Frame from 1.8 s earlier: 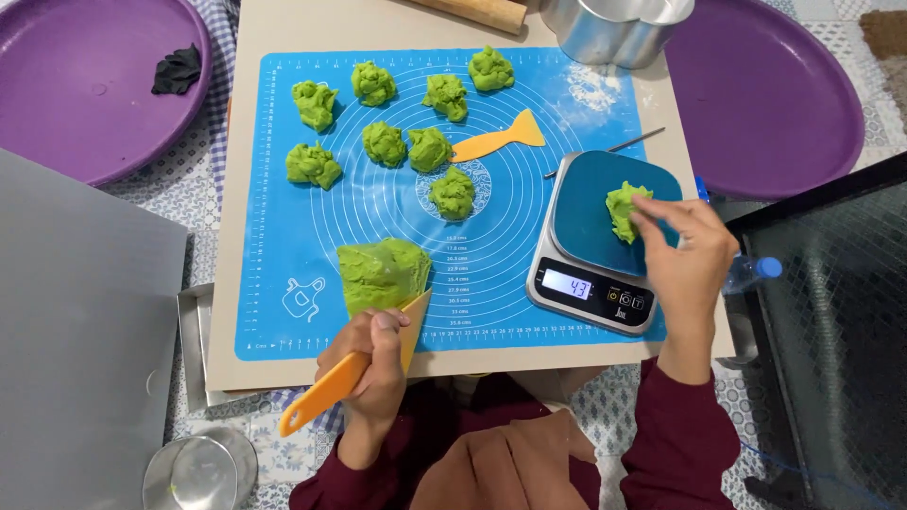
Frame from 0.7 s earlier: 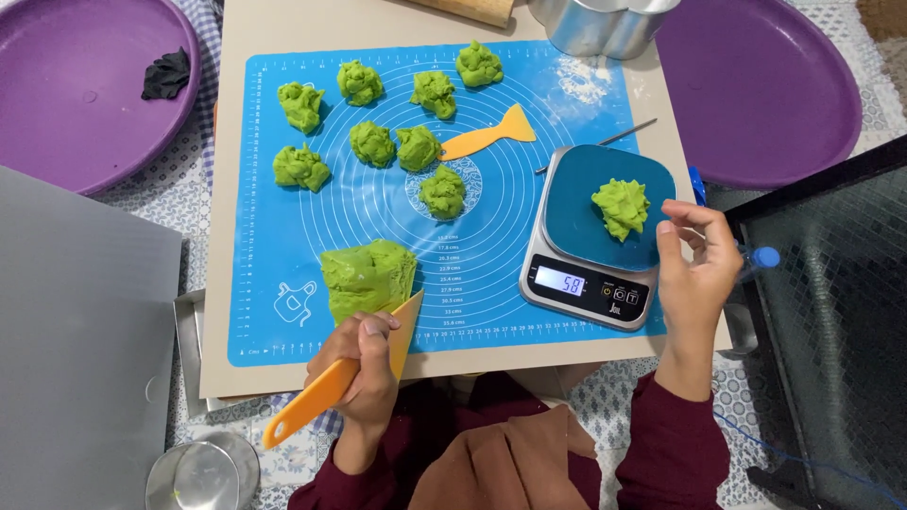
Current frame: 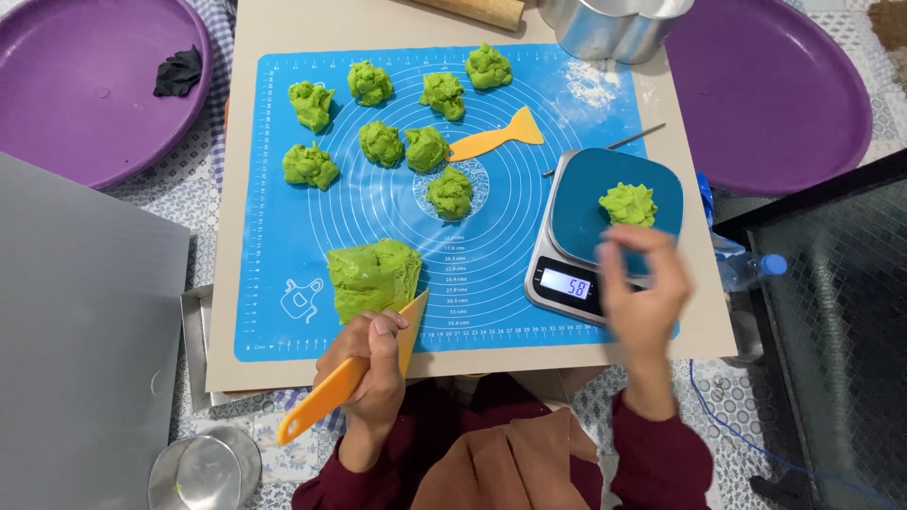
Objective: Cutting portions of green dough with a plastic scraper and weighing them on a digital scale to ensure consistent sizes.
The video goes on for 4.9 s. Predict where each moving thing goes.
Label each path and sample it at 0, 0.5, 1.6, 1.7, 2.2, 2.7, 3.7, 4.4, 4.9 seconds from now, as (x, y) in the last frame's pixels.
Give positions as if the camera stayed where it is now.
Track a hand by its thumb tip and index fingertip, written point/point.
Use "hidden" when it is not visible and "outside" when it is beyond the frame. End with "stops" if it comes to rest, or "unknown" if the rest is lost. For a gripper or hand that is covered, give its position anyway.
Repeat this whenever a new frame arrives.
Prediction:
large orange plastic scraper: (357, 366) (296, 385) (388, 289) (395, 291) (381, 288) (385, 289) (345, 374) (296, 416) (286, 414)
large green dough lump: (373, 278) (363, 283) (368, 275) (368, 275) (368, 275) (368, 275) (368, 275) (368, 275) (345, 298)
small green dough portion: (628, 208) (628, 208) (628, 208) (628, 208) (628, 208) (628, 208) (627, 212) (370, 194) (370, 208)
left hand: (379, 321)/(392, 355) (274, 362)/(304, 391) (402, 242)/(412, 290) (403, 242)/(414, 290) (391, 243)/(403, 289) (401, 246)/(406, 290) (324, 373)/(340, 407) (267, 437)/(283, 459) (258, 431)/(275, 453)
right hand: (607, 244)/(608, 235) (398, 281)/(395, 245) (435, 278)/(425, 275) (436, 281)/(424, 282) (612, 220)/(626, 218) (671, 224)/(642, 194) (601, 234)/(637, 172) (384, 211)/(358, 177) (354, 310)/(345, 252)

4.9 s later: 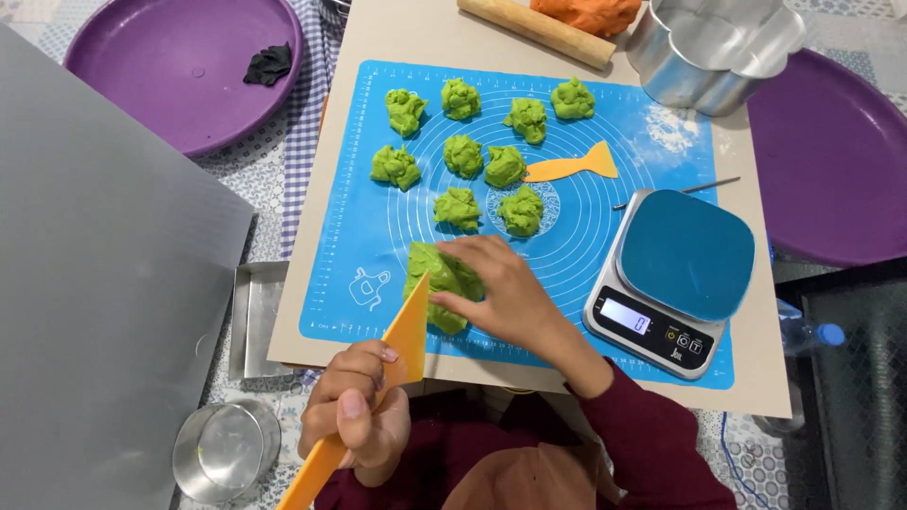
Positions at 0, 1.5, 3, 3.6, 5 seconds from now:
large orange plastic scraper: (377, 382) (364, 397) (462, 281) (443, 295) (467, 299)
large green dough lump: (439, 286) (433, 288) (443, 268) stops
left hand: (354, 393)/(362, 417) (329, 440)/(344, 456) (494, 242)/(483, 290) (474, 244)/(463, 299) (464, 306)/(467, 322)
right hand: (433, 300)/(433, 245) (460, 318)/(452, 283) (475, 311)/(485, 299) stops

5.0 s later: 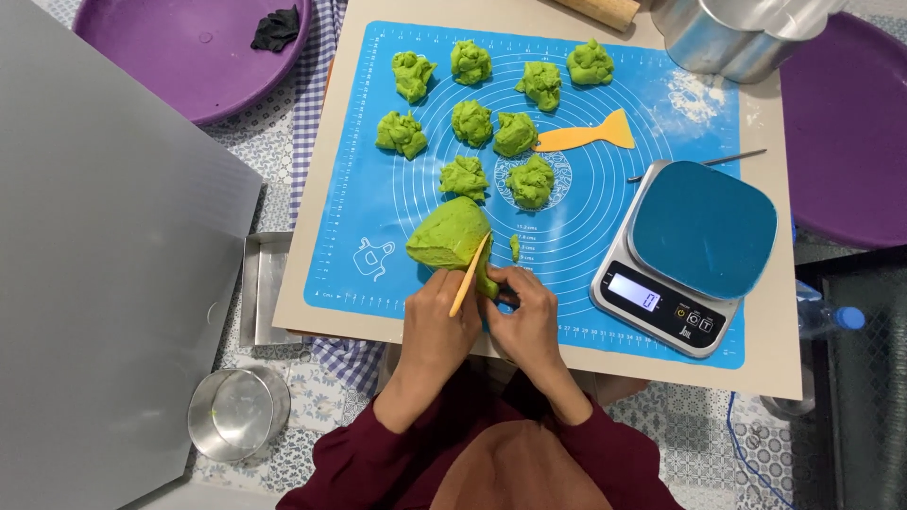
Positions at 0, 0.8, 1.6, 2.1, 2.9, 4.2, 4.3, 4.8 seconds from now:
large orange plastic scraper: (471, 273) (428, 315) (459, 314) (513, 271) (457, 307) (369, 360) (368, 352) (334, 342)
small green dough portion: (488, 280) (490, 280) (495, 276) (513, 272) (545, 264) (698, 226) (721, 225) (719, 228)
left hand: (467, 280)/(470, 297) (451, 318)/(437, 328) (464, 304)/(468, 314) (482, 288)/(485, 284) (465, 306)/(460, 323) (407, 360)/(395, 362) (406, 354)/(374, 349) (307, 357)/(299, 325)
right hand: (480, 292)/(485, 274) (491, 293)/(499, 277) (487, 288)/(487, 247) (485, 281)/(484, 267) (532, 277)/(542, 256) (697, 273)/(691, 201) (662, 251)/(686, 192) (473, 276)/(434, 239)

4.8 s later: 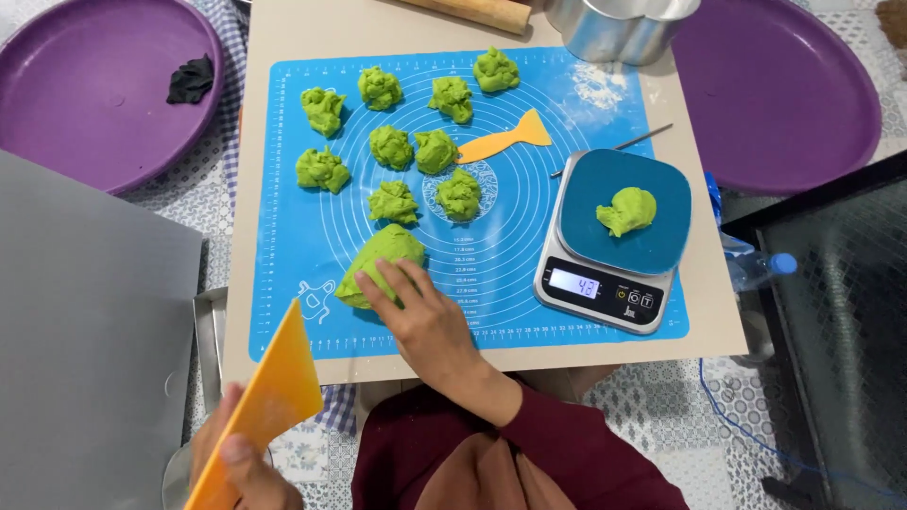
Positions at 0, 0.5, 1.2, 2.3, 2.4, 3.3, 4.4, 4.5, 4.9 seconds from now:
large orange plastic scraper: (266, 404) (250, 404) (258, 436) (381, 346) (387, 340) (404, 304) (391, 310) stops
large green dough lump: (380, 265) (401, 254) (393, 299) (378, 286) stops
left hand: (231, 430)/(230, 393) (178, 453)/(171, 412) (221, 433)/(211, 403) (401, 293)/(425, 322) (408, 286)/(431, 315) (421, 258)/(439, 280) (404, 265)/(423, 280) stops
right hand: (412, 302)/(362, 274) (429, 283)/(424, 247) (413, 333)/(417, 285) (440, 314)/(441, 302) (440, 315)/(444, 302) (445, 319)/(442, 315) (648, 241)/(622, 209) (639, 246)/(617, 212) (655, 255)/(644, 228)

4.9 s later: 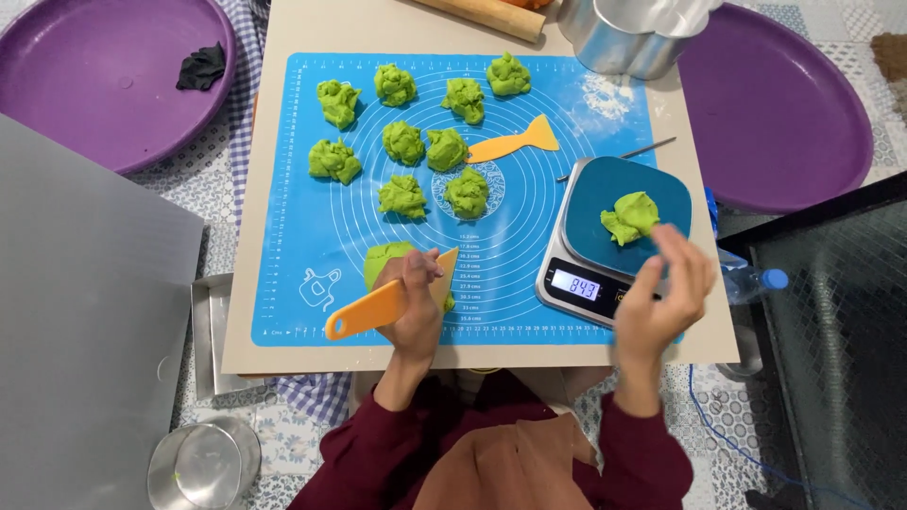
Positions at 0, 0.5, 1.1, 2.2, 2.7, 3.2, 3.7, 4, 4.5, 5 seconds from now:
large orange plastic scraper: (397, 297) (270, 350) (272, 359) (341, 359) (339, 359) (342, 361) (343, 359) (338, 360) (342, 361) (284, 374)
small green dough portion: (629, 217) (629, 217) (629, 217) (629, 217) (629, 217) (629, 217) (630, 220) (645, 200) (509, 172) (512, 182)
left hand: (416, 256)/(437, 267) (224, 323)/(268, 299) (239, 334)/(292, 307) (341, 318)/(378, 318) (340, 316)/(378, 317) (343, 320)/(380, 318) (344, 318)/(382, 321) (344, 319)/(379, 319) (347, 323)/(385, 323) (224, 375)/(297, 353)
right hand: (659, 259)/(650, 232) (400, 356)/(427, 304) (399, 331)/(416, 310) (668, 219)/(665, 214) (692, 253)/(694, 206) (686, 245)/(685, 217) (599, 244)/(636, 187) (654, 192)/(663, 171) (504, 187)/(520, 163) (396, 355)/(417, 282)

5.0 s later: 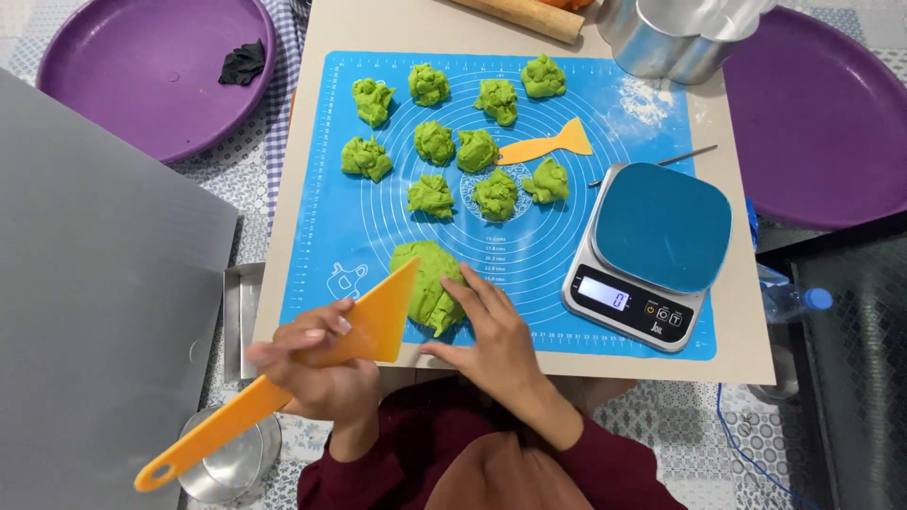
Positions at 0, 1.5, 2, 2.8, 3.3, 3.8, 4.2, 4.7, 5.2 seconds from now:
large orange plastic scraper: (312, 361) (431, 305) (434, 307) (366, 323) (416, 355) (419, 318) (400, 329) (426, 345) (421, 307)
left hand: (255, 359)/(325, 342) (452, 254)/(476, 287) (448, 262)/(473, 289) (325, 302)/(374, 322) (421, 318)/(449, 345) (436, 270)/(459, 301) (397, 304)/(435, 319) (437, 307)/(459, 330) (428, 267)/(455, 295)
right hand: (418, 351)/(443, 279) (470, 303)/(481, 286) (473, 302)/(483, 284) (487, 310)/(498, 286) (468, 315)/(489, 287) (472, 310)/(494, 284) (478, 313)/(500, 287) stops

